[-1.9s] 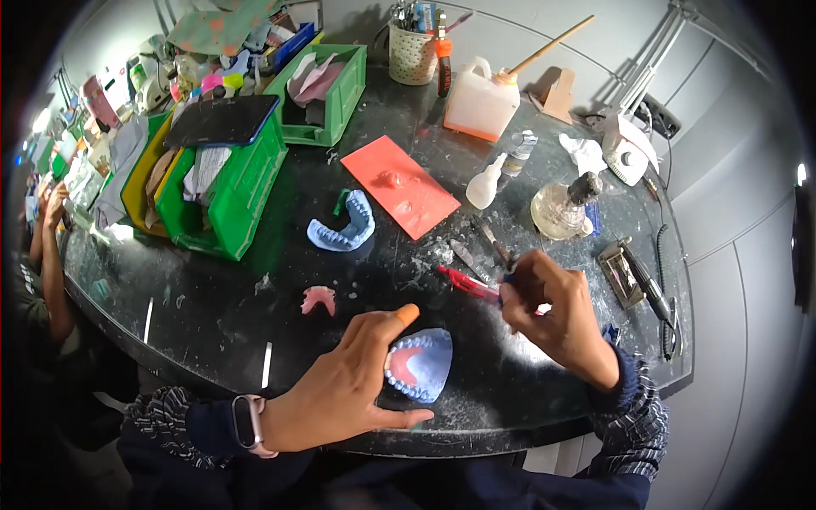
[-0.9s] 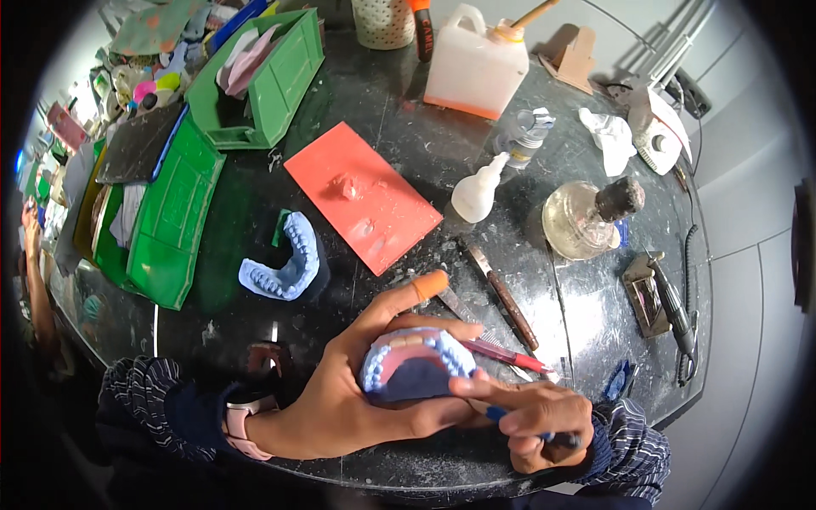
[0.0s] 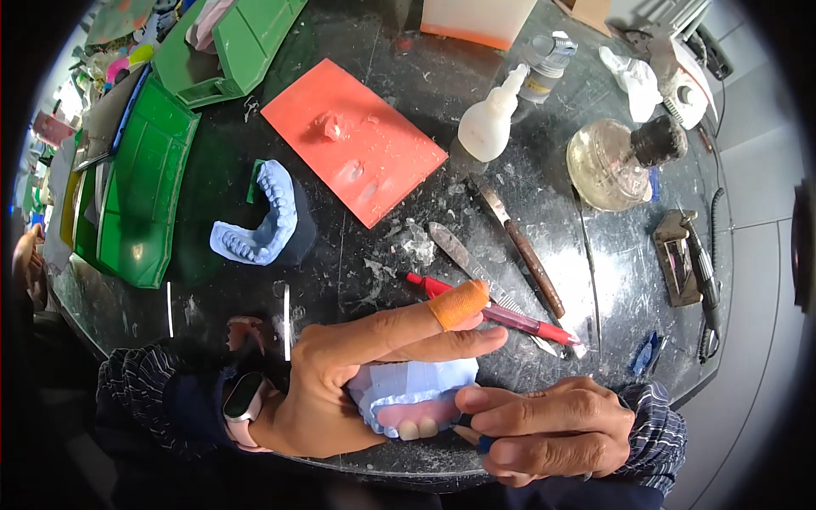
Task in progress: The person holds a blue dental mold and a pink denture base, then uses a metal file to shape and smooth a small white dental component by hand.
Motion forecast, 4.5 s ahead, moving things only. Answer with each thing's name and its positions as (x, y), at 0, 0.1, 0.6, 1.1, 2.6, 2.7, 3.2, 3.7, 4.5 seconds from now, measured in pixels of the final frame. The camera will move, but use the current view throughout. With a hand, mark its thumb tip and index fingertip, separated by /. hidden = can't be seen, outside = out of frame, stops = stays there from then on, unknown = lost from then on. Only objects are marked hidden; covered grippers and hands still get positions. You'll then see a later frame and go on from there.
short blue pencil: (486, 444) (482, 442) (474, 442) (482, 438) (553, 409) (541, 423) (488, 441) (477, 445) (487, 443)
left hand: (463, 434)/(466, 276) (461, 436)/(462, 276) (466, 436)/(465, 270) (459, 433)/(465, 271) (444, 461)/(462, 271) (436, 466)/(455, 263) (440, 463)/(459, 266) (444, 468)/(448, 254) (445, 464)/(463, 275)
right hand: (499, 466)/(490, 451) (490, 463)/(481, 448) (485, 460)/(474, 445) (490, 464)/(481, 448) (549, 429)/(572, 394) (537, 446)/(556, 415) (492, 468)/(497, 447) (484, 470)/(485, 446) (483, 467)/(486, 448)

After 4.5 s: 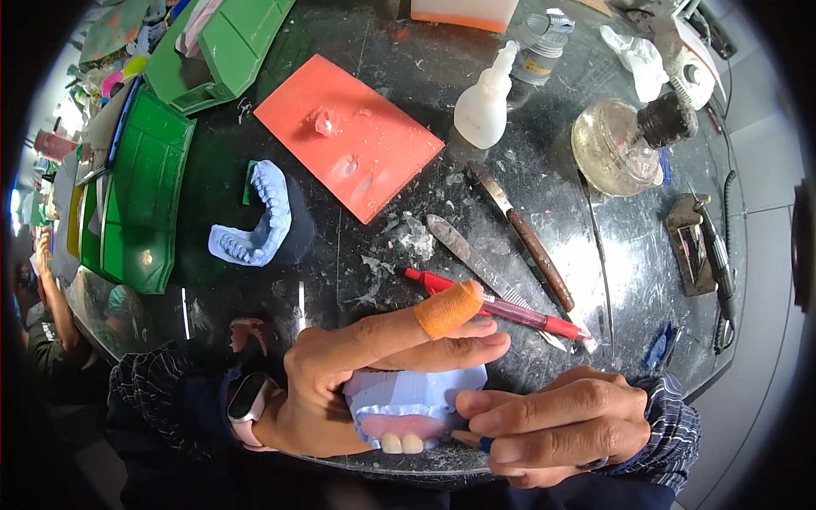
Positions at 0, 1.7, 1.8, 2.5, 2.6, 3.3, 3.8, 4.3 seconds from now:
blue dental mold with pink denture: (411, 407) (417, 391) (418, 391) (422, 394) (419, 392) (422, 393) (412, 407) (417, 421)
short blue pencil: (487, 444) (459, 449) (460, 450) (479, 455) (477, 455) (476, 457) (593, 366) (580, 341)
left hand: (442, 466)/(457, 269) (470, 454)/(437, 235) (471, 454)/(437, 236) (474, 451)/(442, 241) (471, 453)/(445, 247) (461, 440)/(438, 240) (464, 416)/(408, 214) (454, 426)/(478, 301)
right hand: (485, 468)/(485, 450) (481, 441)/(470, 443) (483, 442)/(471, 445) (493, 450)/(474, 444) (492, 446)/(469, 445) (489, 456)/(473, 451) (589, 401)/(604, 361) (568, 359)/(578, 324)

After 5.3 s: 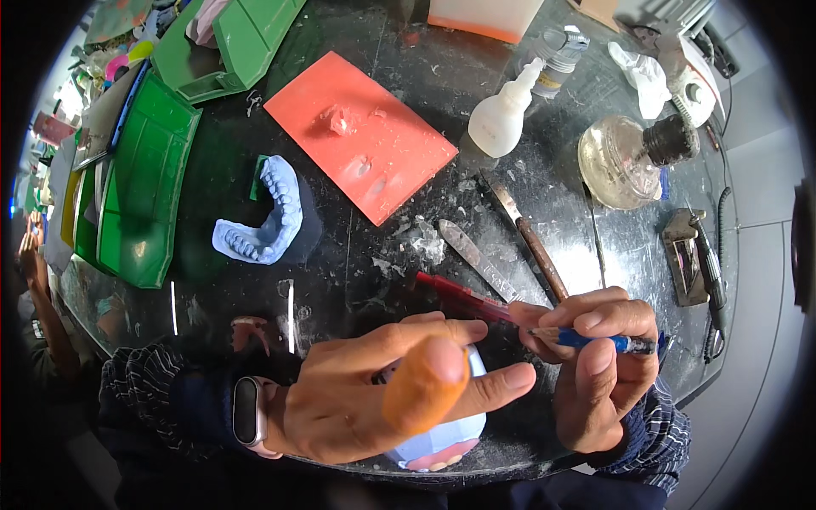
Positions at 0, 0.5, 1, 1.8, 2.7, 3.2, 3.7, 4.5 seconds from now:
blue dental mold with pink denture: (441, 436) (443, 422) (452, 460) (442, 467) (436, 463) (437, 462) (438, 461) (440, 348)
short blue pencil: (590, 340) (600, 342) (608, 374) (496, 472) (497, 471) (503, 469) (500, 468) (573, 309)
left hand: (469, 427)/(481, 325) outside/(519, 439) (466, 460)/(522, 418) (455, 454)/(486, 389) (427, 434)/(478, 392) (431, 431)/(491, 391) (431, 434)/(496, 384) (450, 373)/(407, 217)
right hand: (589, 349)/(583, 319) (608, 343)/(590, 310) (610, 407)/(608, 349) (510, 474)/(519, 481) (503, 470)/(518, 473) (507, 465)/(523, 465) (503, 470)/(519, 459) (558, 367)/(550, 318)

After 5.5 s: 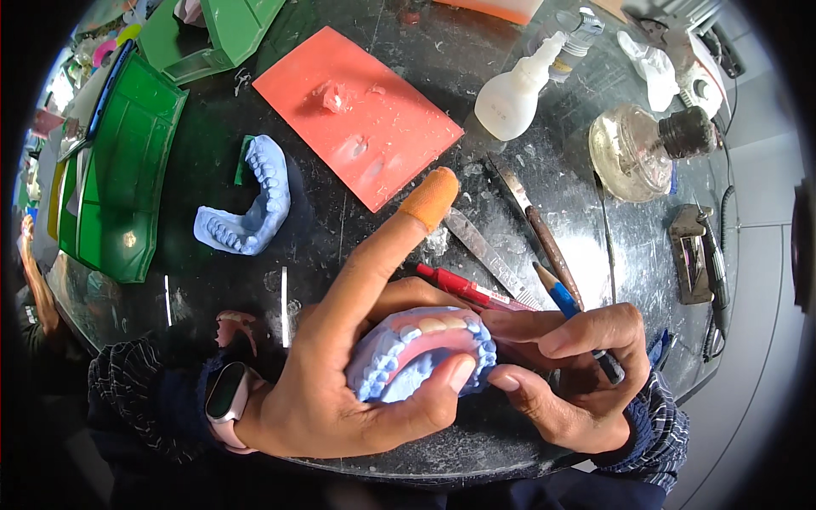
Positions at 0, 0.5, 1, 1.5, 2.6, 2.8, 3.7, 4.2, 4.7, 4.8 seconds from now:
blue dental mold with pink denture: (421, 353) (440, 362) (426, 357) (434, 360) (433, 380) (431, 379) (452, 380) (447, 374) (459, 377) (456, 378)
short blue pencil: (573, 314) (571, 366) (534, 376) (539, 381) (466, 409) (462, 409) (513, 394) (491, 390) (600, 368) (646, 331)
left hand: (446, 391)/(415, 196) (472, 419)/(440, 207) (497, 406)/(417, 190) (473, 404)/(401, 177) (483, 410)/(390, 177) (483, 409)/(390, 177) (478, 430)/(431, 218) (483, 418)/(431, 225) stops
right hand: (501, 377)/(540, 332) (591, 413)/(547, 351) (519, 412)/(520, 369) (515, 410)/(517, 372) (478, 449)/(479, 428) (476, 447)/(474, 422) (533, 421)/(527, 402) (507, 430)/(497, 407) (617, 400)/(610, 358) (659, 363)/(654, 313)

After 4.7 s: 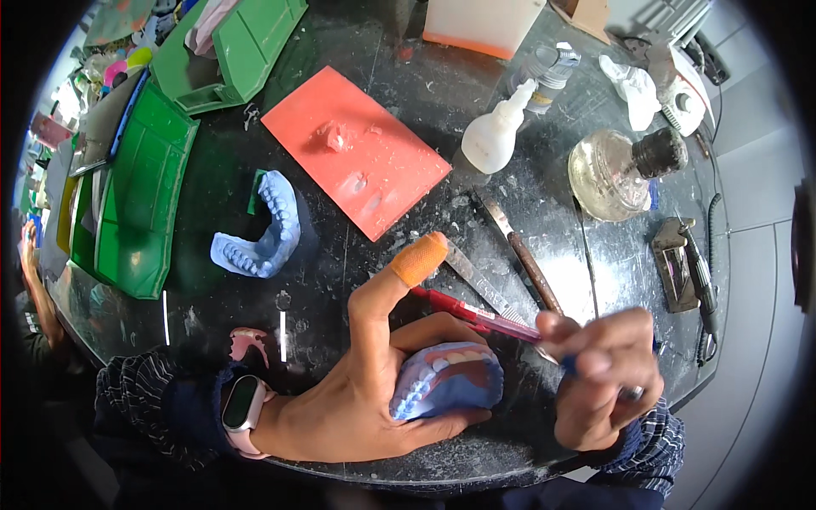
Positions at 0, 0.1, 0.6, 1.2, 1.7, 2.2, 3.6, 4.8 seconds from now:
blue dental mold with pink denture: (447, 380) (445, 382) (441, 366) outside outside outside outside outside
short blue pencil: (573, 366) (615, 331) (509, 265) (488, 260) (488, 260) hidden hidden hidden
left hand: (470, 419)/(416, 243) (468, 419)/(418, 248) (462, 405)/(436, 274) outside outside outside outside outside/(358, 495)
right hand: (589, 392)/(577, 354) (627, 358)/(617, 314) (517, 349)/(534, 283) outside outside outside outside/(411, 504) outside/(401, 502)

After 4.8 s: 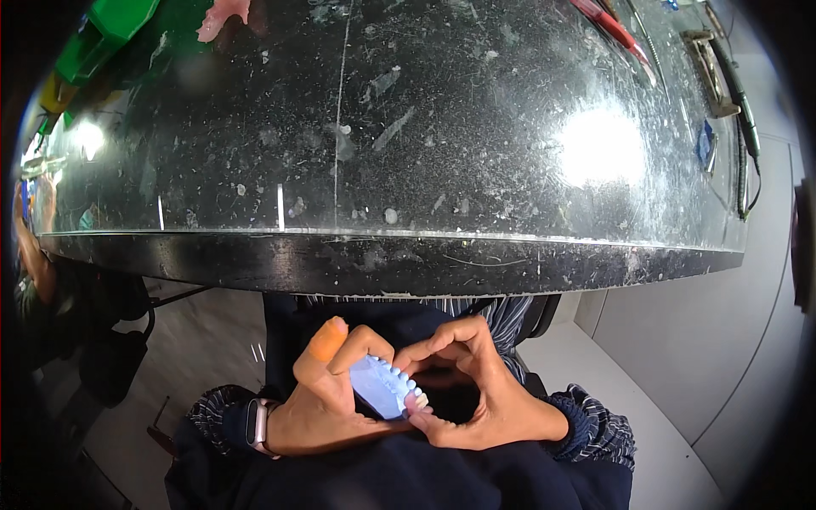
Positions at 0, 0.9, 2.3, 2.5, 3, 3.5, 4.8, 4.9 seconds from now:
blue dental mold with pink denture: (385, 388) (410, 399) (389, 388) (386, 406) (386, 393) (402, 392) (387, 415) (387, 414)
left hand: (418, 407)/(363, 329) (396, 421)/(424, 355) (417, 411)/(360, 325) (414, 415)/(332, 356) (414, 415)/(344, 335) (420, 411)/(396, 337) (410, 424)/(404, 395) (409, 421)/(404, 393)
right hand: (416, 416)/(431, 349) (425, 413)/(429, 354) (414, 416)/(423, 352) (399, 440)/(399, 400) (395, 432)/(400, 389) (419, 406)/(436, 340) (388, 444)/(402, 407) (387, 443)/(400, 407)

